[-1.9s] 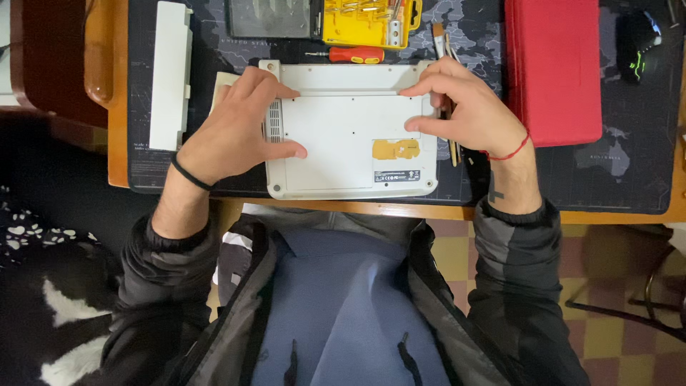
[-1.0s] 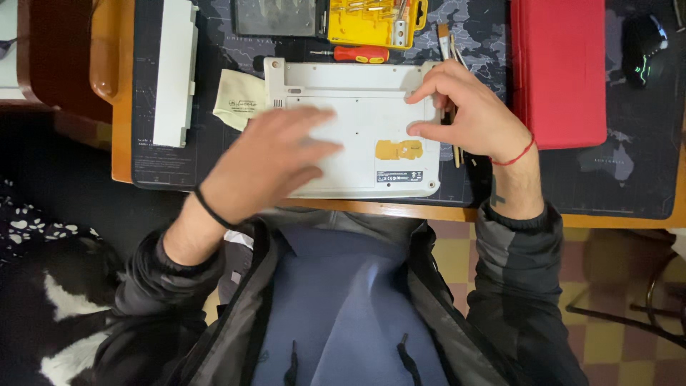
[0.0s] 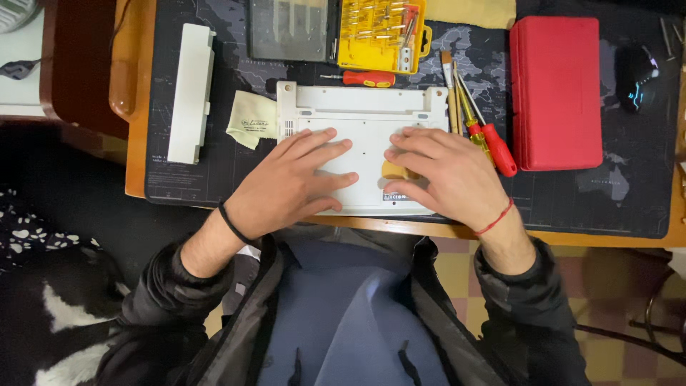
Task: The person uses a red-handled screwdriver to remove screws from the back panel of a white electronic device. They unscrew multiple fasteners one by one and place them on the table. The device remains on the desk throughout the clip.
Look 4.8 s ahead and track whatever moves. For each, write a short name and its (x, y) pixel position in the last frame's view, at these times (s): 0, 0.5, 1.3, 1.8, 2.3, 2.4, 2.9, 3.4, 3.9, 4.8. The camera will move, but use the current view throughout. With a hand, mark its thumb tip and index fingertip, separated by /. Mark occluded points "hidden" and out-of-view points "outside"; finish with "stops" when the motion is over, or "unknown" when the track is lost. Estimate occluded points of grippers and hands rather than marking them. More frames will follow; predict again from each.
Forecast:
red and yellow precision screwdriver: (367, 78) (367, 78) (369, 84) (365, 48) (337, 33) (337, 33) (350, 24) (376, 74) (370, 109) (352, 34)
left hand: (340, 209)/(355, 181) (302, 158)/(310, 151) (278, 122)/(282, 111) (277, 121)/(279, 92) (271, 117)/(276, 92) (268, 115)/(275, 94) (260, 105)/(271, 91) (317, 123)/(313, 89) (320, 139)/(322, 132) (280, 93)/(284, 93)
right hand: (383, 189)/(388, 158) (384, 97)/(381, 94) (387, 90)/(385, 80) (389, 58)/(378, 41) (356, 36)/(342, 17) (356, 35)/(342, 17) (373, 24)/(357, 5) (400, 67)/(390, 48) (388, 106)/(378, 89) (368, 36)/(359, 19)

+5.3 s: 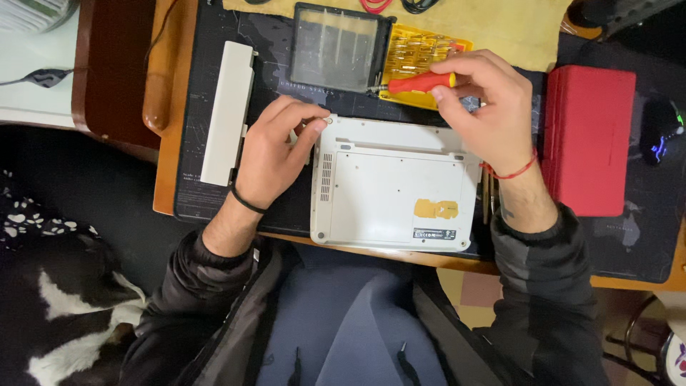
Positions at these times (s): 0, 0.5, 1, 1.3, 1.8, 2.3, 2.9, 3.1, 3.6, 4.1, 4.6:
red and yellow precision screwdriver: (419, 83) (428, 160) (434, 158) (444, 133) (426, 68) (402, 62) (398, 63) (400, 62) (428, 124) (415, 165) (422, 154)
left hand: (320, 122)/(326, 115) (359, 170)/(369, 165) (369, 174)/(371, 173) (366, 177)/(370, 171) (323, 132)/(341, 122) (319, 125)/(333, 113) (320, 124)/(332, 113) (320, 124)/(333, 111) (318, 120)/(337, 116) (359, 188)/(345, 189) (364, 181)/(371, 169)
right hand: (438, 85)/(435, 69) (444, 160)/(441, 146) (450, 159)/(449, 146) (464, 133)/(462, 117) (445, 71)/(444, 52) (419, 64)/(413, 48) (411, 67)/(408, 50) (413, 66)/(413, 48) (445, 119)/(446, 101) (431, 162)/(425, 151) (437, 151)/(432, 138)

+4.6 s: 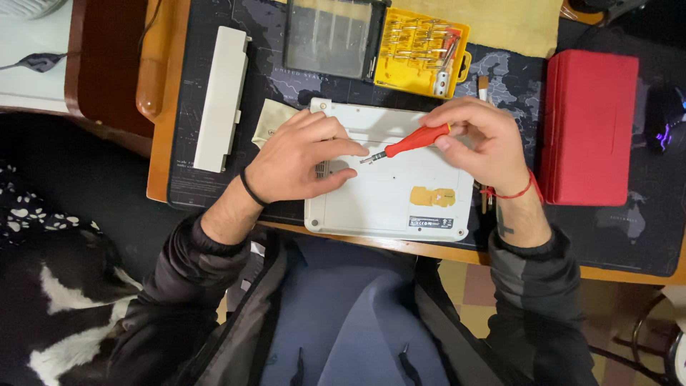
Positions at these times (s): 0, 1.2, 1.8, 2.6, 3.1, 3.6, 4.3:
tiny screw: (361, 162) (354, 144) (355, 144) (357, 143) (354, 140) (353, 138) (359, 141)
left hand: (357, 166)/(363, 153) (348, 139)/(351, 142) (349, 136)/(349, 142) (349, 137)/(353, 141) (349, 136)/(353, 138) (346, 131)/(351, 135) (353, 137)/(357, 138)
right hand: (432, 136)/(426, 122) (427, 145)/(429, 131) (423, 146)/(427, 134) (433, 145)/(437, 129) (425, 144)/(429, 132) (408, 145)/(417, 128) (403, 155)/(410, 132)

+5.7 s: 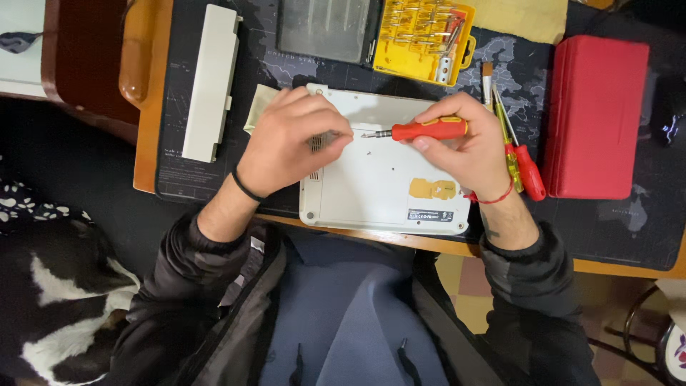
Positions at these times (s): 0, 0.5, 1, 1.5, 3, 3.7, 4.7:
red and yellow precision screwdriver: (427, 130) (432, 136) (431, 138) (453, 137) (451, 147) (465, 134) (448, 133)
tiny screw: hidden (364, 131) (366, 128) (375, 125) (380, 133) (386, 134) (398, 136)
left hand: (347, 138)/(352, 140) (358, 133)/(365, 127) (365, 128)/(370, 120) (370, 127)/(377, 122) (374, 134)/(377, 129) (367, 128)/(375, 119) (353, 119)/(359, 108)
right hand: (413, 138)/(421, 117) (418, 149)/(436, 128) (409, 151)/(428, 132) (430, 140)/(441, 125) (430, 148)/(444, 134) (459, 132)/(460, 120) (433, 131)/(439, 124)

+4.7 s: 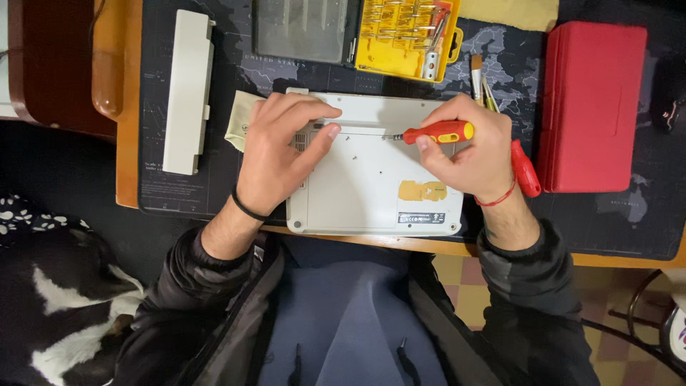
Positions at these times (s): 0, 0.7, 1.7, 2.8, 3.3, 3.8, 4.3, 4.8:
red and yellow precision screwdriver: (435, 133) (430, 118) (445, 117) (444, 123) (445, 123) (447, 122) (453, 122) (457, 120)
left hand: (335, 124)/(340, 113) (353, 137)/(358, 132) (380, 137)/(375, 133) (374, 121)/(368, 131) (379, 116)/(364, 135) (372, 115)/(367, 133) (379, 122)/(376, 140) (382, 119)/(372, 136)
right hand: (420, 132)/(426, 124) (412, 123)/(419, 118) (428, 119)/(431, 108) (429, 132)/(429, 123) (430, 127)/(433, 123) (431, 128)/(436, 121) (436, 127)/(441, 121) (439, 124)/(444, 119)

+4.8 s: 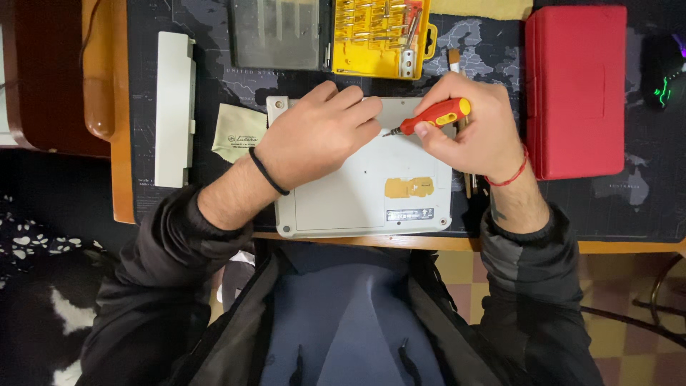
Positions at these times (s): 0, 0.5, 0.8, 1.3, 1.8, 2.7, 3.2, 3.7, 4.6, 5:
red and yellow precision screwdriver: (434, 116) (434, 116) (432, 116) (419, 124) (415, 125) (414, 127) (406, 127) (389, 132) (389, 124) (380, 132)
right hand: (417, 121)/(422, 116) (416, 122)/(420, 117) (415, 122)/(419, 116) (406, 132)/(408, 120) (402, 133)/(403, 122) (398, 133)/(402, 122) (384, 132)/(392, 120) (371, 141)/(376, 120) (376, 137)/(389, 99) (386, 135)/(378, 121)

